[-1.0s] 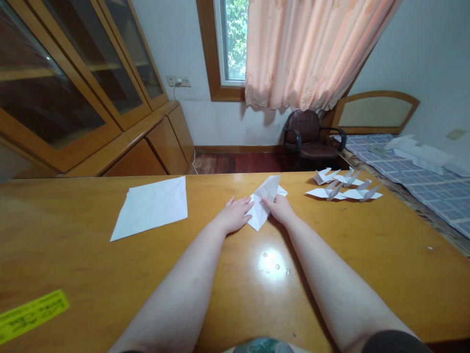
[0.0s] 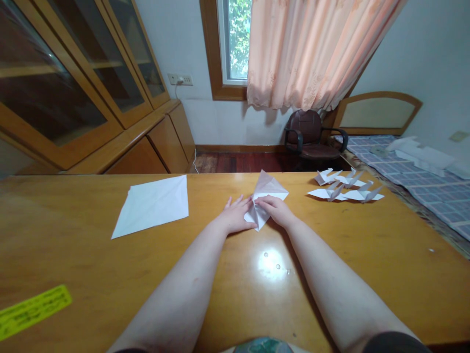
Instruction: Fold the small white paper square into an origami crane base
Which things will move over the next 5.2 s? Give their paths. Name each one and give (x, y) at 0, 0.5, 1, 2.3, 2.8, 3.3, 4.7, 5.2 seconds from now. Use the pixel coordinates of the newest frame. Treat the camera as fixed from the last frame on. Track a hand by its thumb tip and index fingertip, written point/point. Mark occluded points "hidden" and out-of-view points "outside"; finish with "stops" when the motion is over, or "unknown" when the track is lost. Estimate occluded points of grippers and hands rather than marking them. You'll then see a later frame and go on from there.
left hand: (257, 228)/(257, 200) (256, 229)/(254, 199) (257, 225)/(251, 194) (255, 221)/(250, 191) (251, 213)/(252, 201) (251, 214)/(250, 190) (241, 207)/(252, 197) (254, 222)/(257, 201)
right hand: (260, 203)/(253, 204) (255, 218)/(251, 202) (253, 218)/(251, 203) (255, 221)/(250, 198) (256, 216)/(255, 197) (254, 219)/(254, 199) (253, 216)/(250, 203) (270, 196)/(264, 200)

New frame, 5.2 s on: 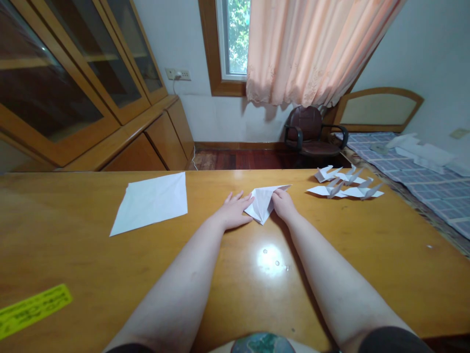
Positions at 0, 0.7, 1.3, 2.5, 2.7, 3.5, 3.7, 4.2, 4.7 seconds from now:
left hand: (253, 219)/(256, 199) (251, 213)/(254, 199) (253, 214)/(259, 206) (255, 217)/(253, 204) (250, 211)/(252, 203) (250, 209)/(254, 202) (250, 211)/(252, 196) (254, 219)/(252, 197) (250, 206)/(251, 199)
right hand: (270, 193)/(264, 197) (266, 198)/(267, 192) (264, 197)/(265, 194) (256, 201)/(255, 197) (259, 199)/(251, 199) (260, 198)/(260, 201) (263, 201)/(258, 200) (263, 205)/(254, 201) (263, 208)/(256, 209)

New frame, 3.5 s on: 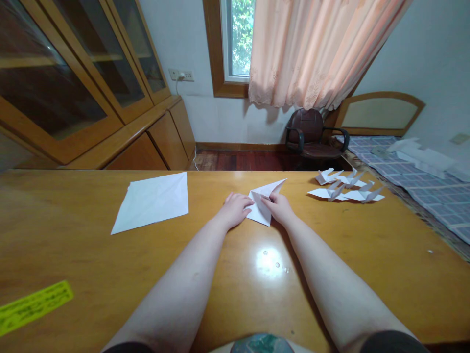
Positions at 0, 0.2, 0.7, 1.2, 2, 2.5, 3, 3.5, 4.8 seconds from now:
left hand: (250, 210)/(255, 204) (250, 212)/(253, 197) (254, 220)/(253, 198) (251, 207)/(252, 200) (252, 210)/(250, 200) (252, 209)/(251, 200) (250, 209)/(250, 200) (247, 206)/(243, 192) (248, 204)/(246, 193)
right hand: (261, 199)/(261, 202) (264, 202)/(259, 201) (264, 206)/(255, 203) (263, 209)/(256, 210) (254, 212)/(256, 211) (257, 210)/(254, 209) (257, 211)/(251, 206) (254, 214)/(251, 206) (258, 214)/(250, 201)

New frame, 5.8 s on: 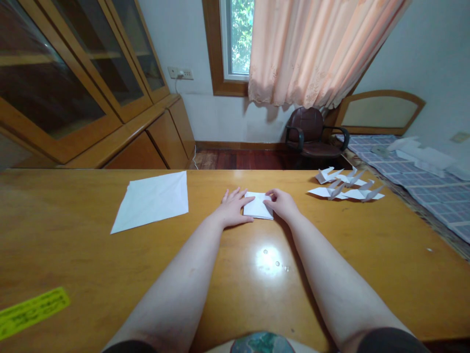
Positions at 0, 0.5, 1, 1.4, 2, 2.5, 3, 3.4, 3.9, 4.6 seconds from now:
white origami paper: (258, 205) (258, 205) (248, 193) (249, 193) (249, 193) (249, 192) (251, 192) stops
left hand: (253, 220)/(254, 198) (254, 219)/(256, 202) (248, 206)/(244, 189) (248, 207)/(242, 187) (248, 206)/(242, 187) (245, 202)/(241, 188) (246, 201)/(244, 192) (246, 204)/(244, 191) (247, 205)/(246, 188) (249, 205)/(251, 204)
right hand: (265, 202)/(266, 197) (264, 200)/(265, 201) (264, 202)/(264, 202) (262, 203)/(266, 203) (261, 205)/(258, 203) (259, 204)/(259, 205) (258, 208)/(254, 210) (258, 207)/(253, 210) (259, 208)/(255, 205) (261, 202)/(255, 203)

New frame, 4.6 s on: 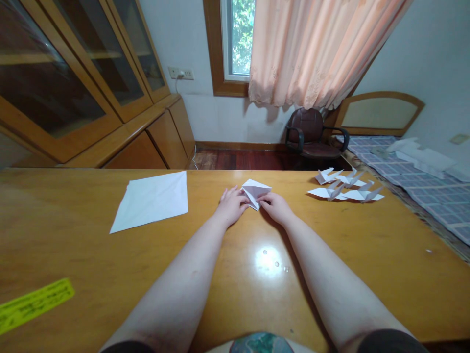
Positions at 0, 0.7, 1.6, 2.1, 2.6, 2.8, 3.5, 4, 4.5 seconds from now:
left hand: (248, 206)/(251, 204) (251, 216)/(261, 212) (251, 212)/(260, 211) (250, 208)/(259, 206) (251, 212)/(259, 208) (251, 212)/(259, 208) (252, 211)/(258, 208) (249, 201)/(246, 204) (248, 198)/(249, 196)

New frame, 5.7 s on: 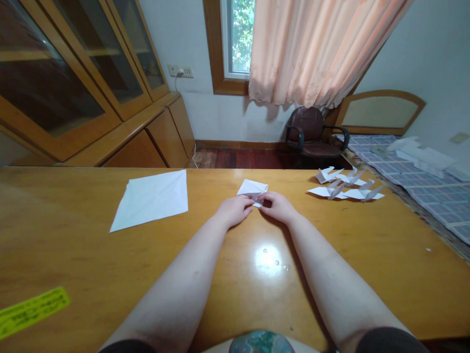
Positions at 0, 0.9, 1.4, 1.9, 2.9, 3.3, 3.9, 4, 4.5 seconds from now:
left hand: (252, 209)/(257, 205) (252, 208)/(257, 204) (251, 208)/(257, 205) (251, 208)/(256, 204) (250, 205)/(255, 191) (249, 204)/(254, 192) (249, 205)/(253, 197) (249, 205)/(253, 197) (249, 204)/(252, 201)

